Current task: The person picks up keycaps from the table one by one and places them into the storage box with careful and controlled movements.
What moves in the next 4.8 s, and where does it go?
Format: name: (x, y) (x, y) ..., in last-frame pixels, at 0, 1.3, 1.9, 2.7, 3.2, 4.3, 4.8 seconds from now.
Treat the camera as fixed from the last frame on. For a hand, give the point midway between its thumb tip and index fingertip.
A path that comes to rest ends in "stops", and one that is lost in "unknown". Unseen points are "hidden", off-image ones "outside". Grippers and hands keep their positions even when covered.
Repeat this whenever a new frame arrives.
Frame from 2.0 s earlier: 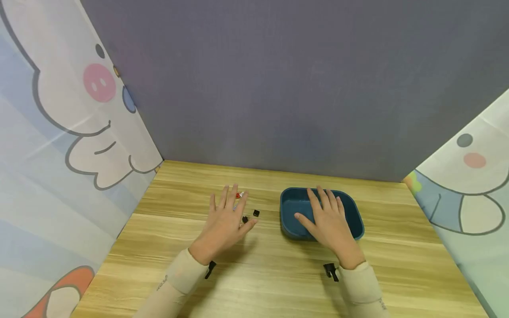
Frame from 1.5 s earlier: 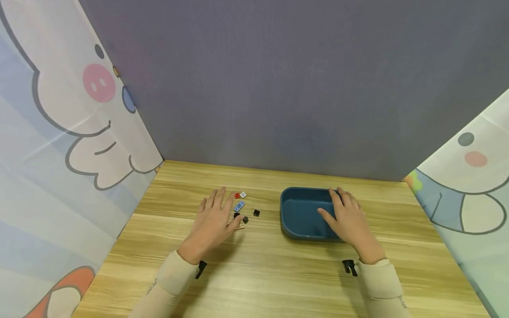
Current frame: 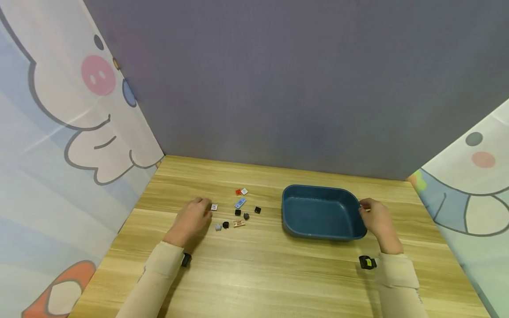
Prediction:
white square keycap: (214, 207) (221, 201) (254, 196) (290, 204) (298, 224) stops
left hand: (207, 211) (216, 205) (250, 199) (287, 207) (289, 207) (248, 204) (234, 215)

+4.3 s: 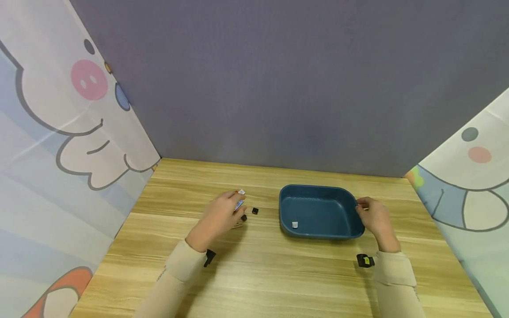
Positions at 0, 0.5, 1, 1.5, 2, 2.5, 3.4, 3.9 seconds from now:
long peach keycap: (239, 224) (239, 224) (239, 224) (236, 225) (234, 224) (243, 216) (289, 203) (299, 214)
left hand: (244, 206) (230, 217) (228, 230) (227, 232) (227, 229) (237, 219) (285, 207) (293, 208)

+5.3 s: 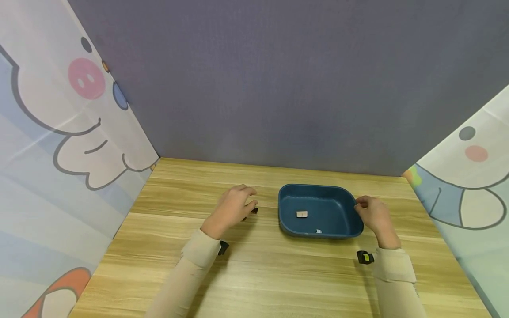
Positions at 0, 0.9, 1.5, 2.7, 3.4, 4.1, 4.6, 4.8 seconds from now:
long blue keycap: hidden (237, 202) (237, 202) (254, 193) (292, 200) (303, 222) stops
left hand: (256, 201) (232, 207) (232, 211) (249, 201) (285, 208) (283, 209) (258, 208) (247, 208)

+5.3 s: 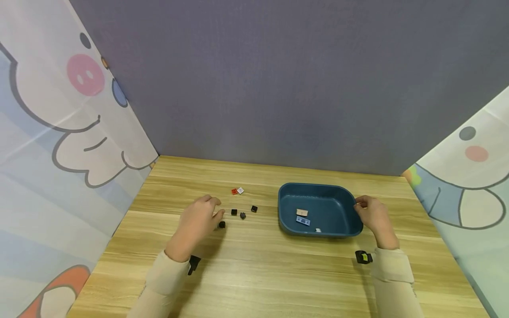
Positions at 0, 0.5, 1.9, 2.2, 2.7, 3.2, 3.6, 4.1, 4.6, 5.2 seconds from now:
gray square keycap: (215, 227) (215, 227) (214, 225) (218, 219) (247, 204) (285, 197) (300, 197) (295, 213) (291, 228) (291, 228)
left hand: (219, 212) (207, 228) (210, 231) (215, 224) (245, 208) (284, 200) (300, 201) (299, 202) (276, 197) (243, 199)

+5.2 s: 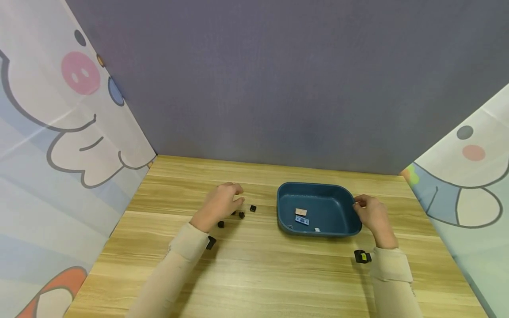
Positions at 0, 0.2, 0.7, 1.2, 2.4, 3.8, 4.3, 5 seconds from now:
black square keycap: (233, 213) (233, 213) (233, 213) (232, 212) (252, 196) hidden (287, 211) (287, 211)
left hand: (242, 199) (235, 202) (229, 213) (229, 217) (250, 199) (294, 202) (277, 195) (247, 185)

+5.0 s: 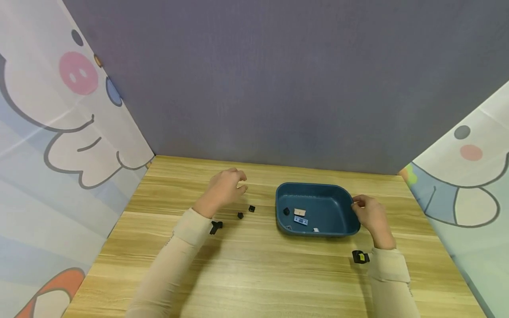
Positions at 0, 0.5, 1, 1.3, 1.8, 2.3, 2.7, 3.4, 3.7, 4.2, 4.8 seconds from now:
red square keycap: hidden hidden (232, 190) (232, 190) (236, 186) (256, 182) (278, 186) (297, 195) (291, 213) stops
left hand: (246, 186) (233, 187) (228, 196) (228, 197) (234, 191) (255, 186) (277, 190) (296, 200) (295, 200) (284, 196) (262, 197)

